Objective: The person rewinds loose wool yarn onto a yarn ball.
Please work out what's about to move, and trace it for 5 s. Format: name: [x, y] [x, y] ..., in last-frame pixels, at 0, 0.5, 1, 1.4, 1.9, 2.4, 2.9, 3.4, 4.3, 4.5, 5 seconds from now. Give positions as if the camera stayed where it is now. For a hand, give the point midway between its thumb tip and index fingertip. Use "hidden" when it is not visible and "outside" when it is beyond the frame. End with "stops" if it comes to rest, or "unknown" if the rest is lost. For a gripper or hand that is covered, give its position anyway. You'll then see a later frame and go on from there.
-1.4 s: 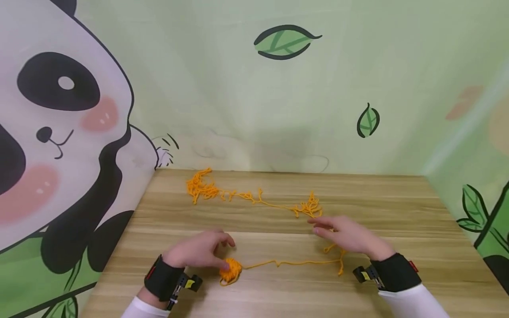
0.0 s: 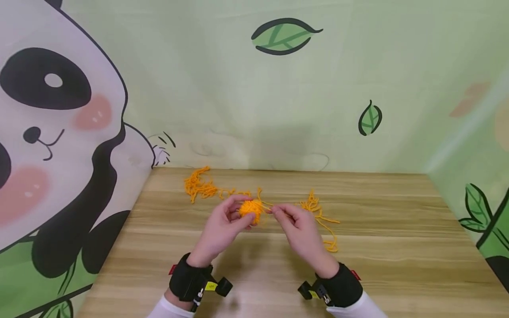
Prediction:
orange yarn ball: [251, 210] [260, 214] [259, 211] [265, 228] [265, 236] [263, 233] [258, 218] [259, 210] [267, 229] [267, 234] [269, 234]
left hand: [251, 204] [257, 207] [256, 204] [261, 217] [262, 227] [261, 225] [256, 211] [254, 203] [262, 217] [263, 222] [264, 226]
right hand: [265, 208] [269, 207] [266, 221] [266, 223] [268, 223] [266, 217] [260, 219] [257, 227] [266, 223] [268, 220] [268, 215]

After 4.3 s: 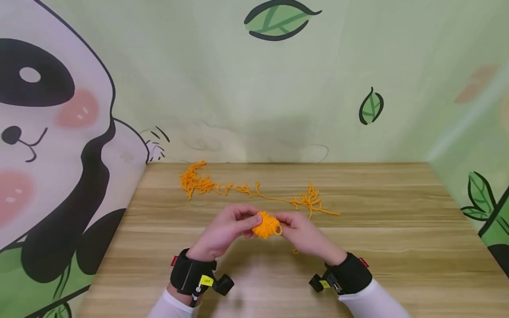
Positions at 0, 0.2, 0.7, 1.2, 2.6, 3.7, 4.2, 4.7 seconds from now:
orange yarn ball: [266, 225] [267, 230] [268, 231] [261, 220] [264, 238] [254, 212] [257, 219] [263, 243]
left hand: [261, 213] [262, 219] [263, 222] [258, 213] [257, 227] [247, 206] [250, 211] [256, 232]
right hand: [265, 219] [267, 216] [267, 211] [261, 217] [269, 227] [258, 245] [259, 242] [267, 228]

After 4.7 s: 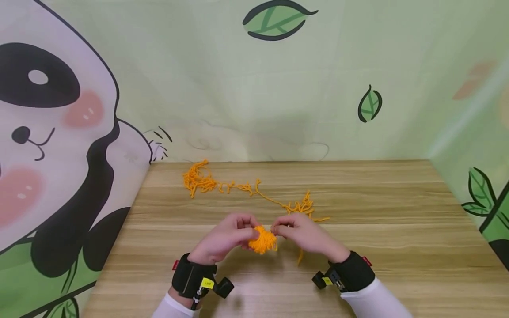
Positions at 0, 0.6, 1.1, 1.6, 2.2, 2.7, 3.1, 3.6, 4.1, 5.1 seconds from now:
orange yarn ball: [263, 239] [261, 232] [259, 218] [261, 214] [263, 233] [266, 240] [263, 235] [260, 223] [262, 221] [264, 243]
loose orange yarn strand: [272, 201] [273, 200] [272, 200] [270, 200] [269, 201] [269, 200] [267, 199] [262, 200] stops
left hand: [257, 228] [256, 222] [254, 211] [252, 209] [256, 222] [259, 230] [258, 226] [255, 215] [254, 210] [264, 231]
right hand: [268, 225] [266, 219] [260, 227] [257, 236] [265, 228] [267, 221] [265, 220] [260, 230] [257, 234] [266, 229]

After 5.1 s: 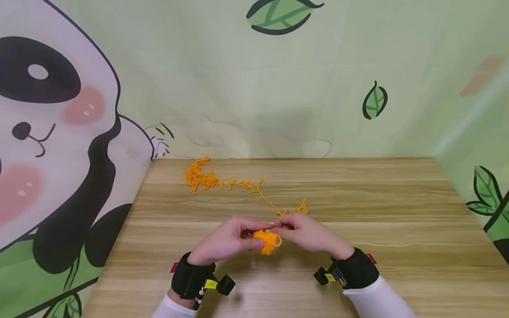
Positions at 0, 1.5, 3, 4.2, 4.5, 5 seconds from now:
orange yarn ball: [266, 241] [257, 212] [257, 217] [263, 237] [257, 223] [256, 212]
loose orange yarn strand: [262, 196] [257, 193] [258, 195] [250, 190] [248, 188] [246, 188]
left hand: [266, 229] [254, 204] [256, 206] [263, 228] [258, 217] [254, 206]
right hand: [269, 227] [259, 229] [253, 239] [266, 221] [261, 222] [257, 230]

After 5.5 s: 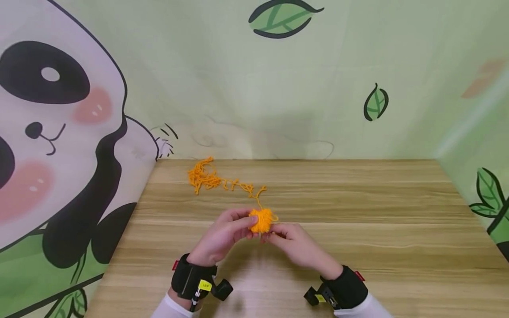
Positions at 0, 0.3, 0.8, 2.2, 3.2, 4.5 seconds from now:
orange yarn ball: [262, 221] [264, 235] [258, 231] [263, 243] [256, 220] [254, 229]
loose orange yarn strand: [247, 187] [246, 188] [246, 188] [240, 191] [239, 191] [235, 189]
left hand: [258, 213] [261, 227] [260, 221] [262, 232] [254, 210] [255, 219]
right hand: [260, 231] [264, 226] [266, 219] [261, 232] [254, 235] [257, 228]

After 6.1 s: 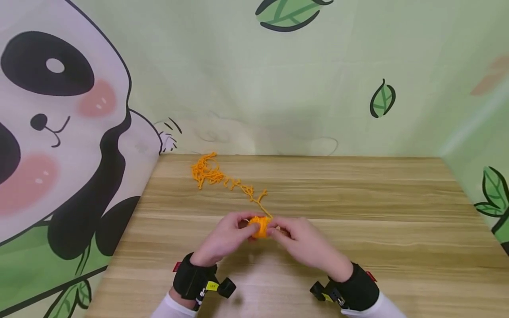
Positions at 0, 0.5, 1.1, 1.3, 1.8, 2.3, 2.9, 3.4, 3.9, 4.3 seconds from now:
orange yarn ball: [260, 227] [260, 222] [262, 227] [264, 242] [258, 228] [256, 219] [255, 218] [262, 234] [262, 216] [263, 224]
left hand: [260, 217] [258, 212] [262, 218] [264, 228] [262, 218] [253, 210] [251, 209] [260, 224] [255, 206] [258, 212]
right hand: [262, 227] [259, 235] [259, 242] [264, 237] [262, 232] [260, 235] [259, 233] [269, 218] [259, 235] [261, 234]

